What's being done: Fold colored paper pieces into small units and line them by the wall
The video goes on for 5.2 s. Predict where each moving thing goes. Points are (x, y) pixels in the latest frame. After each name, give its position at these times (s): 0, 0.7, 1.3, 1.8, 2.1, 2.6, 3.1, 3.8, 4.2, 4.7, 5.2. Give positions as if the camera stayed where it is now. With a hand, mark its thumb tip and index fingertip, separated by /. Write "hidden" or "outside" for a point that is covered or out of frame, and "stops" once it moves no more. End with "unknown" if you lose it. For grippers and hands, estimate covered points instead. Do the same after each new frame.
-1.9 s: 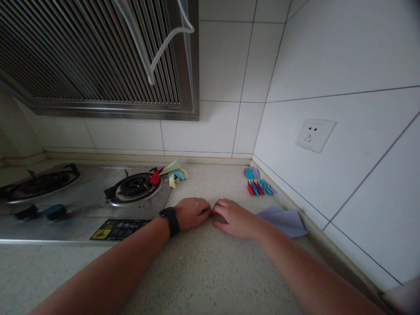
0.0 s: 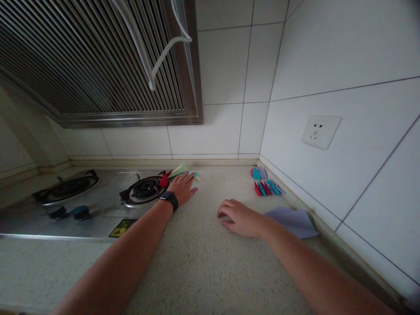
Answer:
light blue folded paper: (196, 178) (223, 203) (223, 210) (223, 212) (224, 213) (225, 215) (223, 216) (223, 215) (220, 207) (223, 196) (223, 198)
left hand: (197, 189)/(198, 179) (222, 202)/(218, 193) (223, 201)/(220, 202) (223, 203)/(218, 204) (224, 204)/(218, 205) (225, 204)/(223, 206) (224, 204)/(222, 209) (224, 203)/(221, 207) (221, 196)/(219, 198) (221, 199)/(220, 194) (220, 202)/(220, 202)
right hand: (224, 224)/(219, 219) (230, 195)/(227, 195) (225, 203)/(225, 204) (224, 204)/(225, 206) (224, 202)/(226, 207) (225, 203)/(227, 208) (224, 204)/(226, 210) (223, 204)/(225, 208) (228, 208)/(219, 199) (226, 199)/(227, 201) (225, 201)/(223, 197)

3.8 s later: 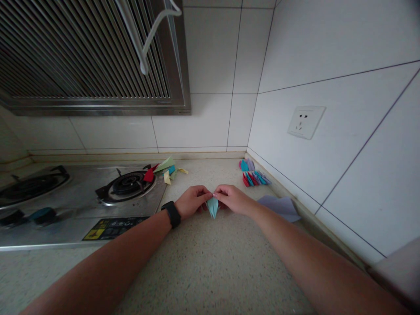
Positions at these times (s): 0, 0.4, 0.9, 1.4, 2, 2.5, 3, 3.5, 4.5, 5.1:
light blue folded paper: (213, 207) (210, 198) (212, 187) (213, 189) (211, 193) (212, 195) (211, 202) stops
left hand: (214, 194)/(211, 199) (210, 187)/(209, 190) (210, 191)/(210, 186) (210, 194)/(210, 194) (209, 195)/(211, 192) (209, 197)/(212, 196) (209, 204)/(209, 202) (208, 206)/(206, 207) (207, 205)/(208, 204) (207, 204)/(207, 203)
right hand: (213, 195)/(214, 199) (217, 199)/(209, 191) (216, 191)/(217, 192) (215, 193)/(213, 189) (216, 195)/(213, 194) (216, 197)/(213, 196) (217, 204)/(215, 204) stops

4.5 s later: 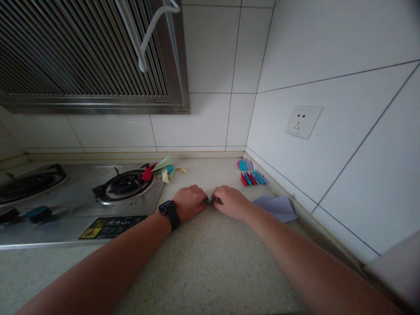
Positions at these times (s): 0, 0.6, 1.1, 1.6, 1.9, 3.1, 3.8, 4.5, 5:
light blue folded paper: (210, 199) (209, 200) (209, 199) (209, 198) (210, 198) (210, 195) (210, 194) (210, 190) (209, 188)
right hand: (215, 204)/(214, 204) (216, 203)/(215, 203) (215, 201)/(216, 202) (215, 202)/(213, 200) (216, 201)/(213, 200) (214, 198)/(214, 197) (214, 199)/(214, 197) (214, 196)/(215, 196) (213, 194)/(213, 192)

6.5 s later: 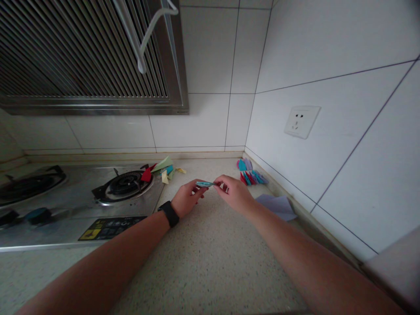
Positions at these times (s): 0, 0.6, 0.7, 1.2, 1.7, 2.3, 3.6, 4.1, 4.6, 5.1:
light blue folded paper: (204, 184) (210, 180) (210, 180) (204, 182) (204, 179) (226, 163) (235, 165) stops
left hand: (206, 189)/(208, 188) (210, 191)/(207, 187) (210, 192)/(207, 187) (205, 187)/(205, 187) (202, 186)/(202, 186) (225, 168)/(224, 170) (233, 172)/(235, 167) (230, 173)/(233, 167) (215, 205)/(218, 205) (214, 207)/(216, 205)
right hand: (216, 187)/(215, 185) (213, 187)/(212, 191) (213, 188)/(211, 191) (215, 191)/(214, 190) (212, 203)/(211, 202) (219, 184)/(218, 186) (213, 192)/(213, 193) (216, 187)/(215, 189) (213, 190)/(211, 192) (209, 201)/(204, 199)

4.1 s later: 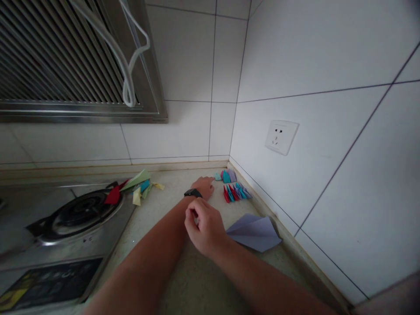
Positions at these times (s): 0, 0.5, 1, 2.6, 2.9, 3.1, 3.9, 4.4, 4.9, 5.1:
pale yellow folded paper: (157, 186) (157, 186) (157, 186) (178, 194) (188, 219) (190, 220) (190, 219) (182, 214) (184, 208) (186, 207)
left hand: (212, 186)/(216, 178) (193, 228)/(196, 228) (190, 233)/(194, 229) (171, 214)/(179, 207) (179, 230)/(186, 232) (177, 232)/(184, 234) (180, 223)/(186, 221) (184, 221)/(187, 208) (184, 212)/(187, 209) (184, 209)/(187, 208)
right hand: (190, 213)/(188, 216) (186, 217)/(184, 219) (183, 228)/(177, 226) (186, 226)/(182, 222) (194, 217)/(190, 212) (196, 219)/(192, 212) (193, 221)/(193, 214) (190, 216)/(189, 216) (191, 214)/(187, 212) (191, 212)/(187, 210)

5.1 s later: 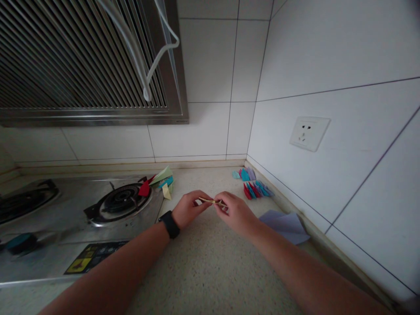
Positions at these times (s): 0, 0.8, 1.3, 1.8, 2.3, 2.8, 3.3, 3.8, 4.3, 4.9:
pale yellow folded paper: (211, 201) (214, 203) (214, 205) (215, 208) (214, 220) (214, 220) (215, 220) (215, 220) (213, 212) (212, 218)
left hand: (212, 202)/(213, 202) (212, 204)/(213, 202) (211, 207)/(214, 207) (213, 209)/(213, 213) (211, 216)/(211, 219) (209, 218)/(210, 220) (208, 218)/(211, 223) (208, 217)/(212, 219) (209, 212)/(211, 213) (208, 220)/(209, 221)
right hand: (218, 206)/(215, 204) (218, 207)/(215, 204) (219, 209)/(216, 208) (218, 209)/(216, 213) (217, 217)/(217, 219) (221, 218)/(217, 219) (225, 218)/(221, 219) (225, 217)/(223, 219) (222, 213)/(219, 215) (214, 220)/(216, 219)

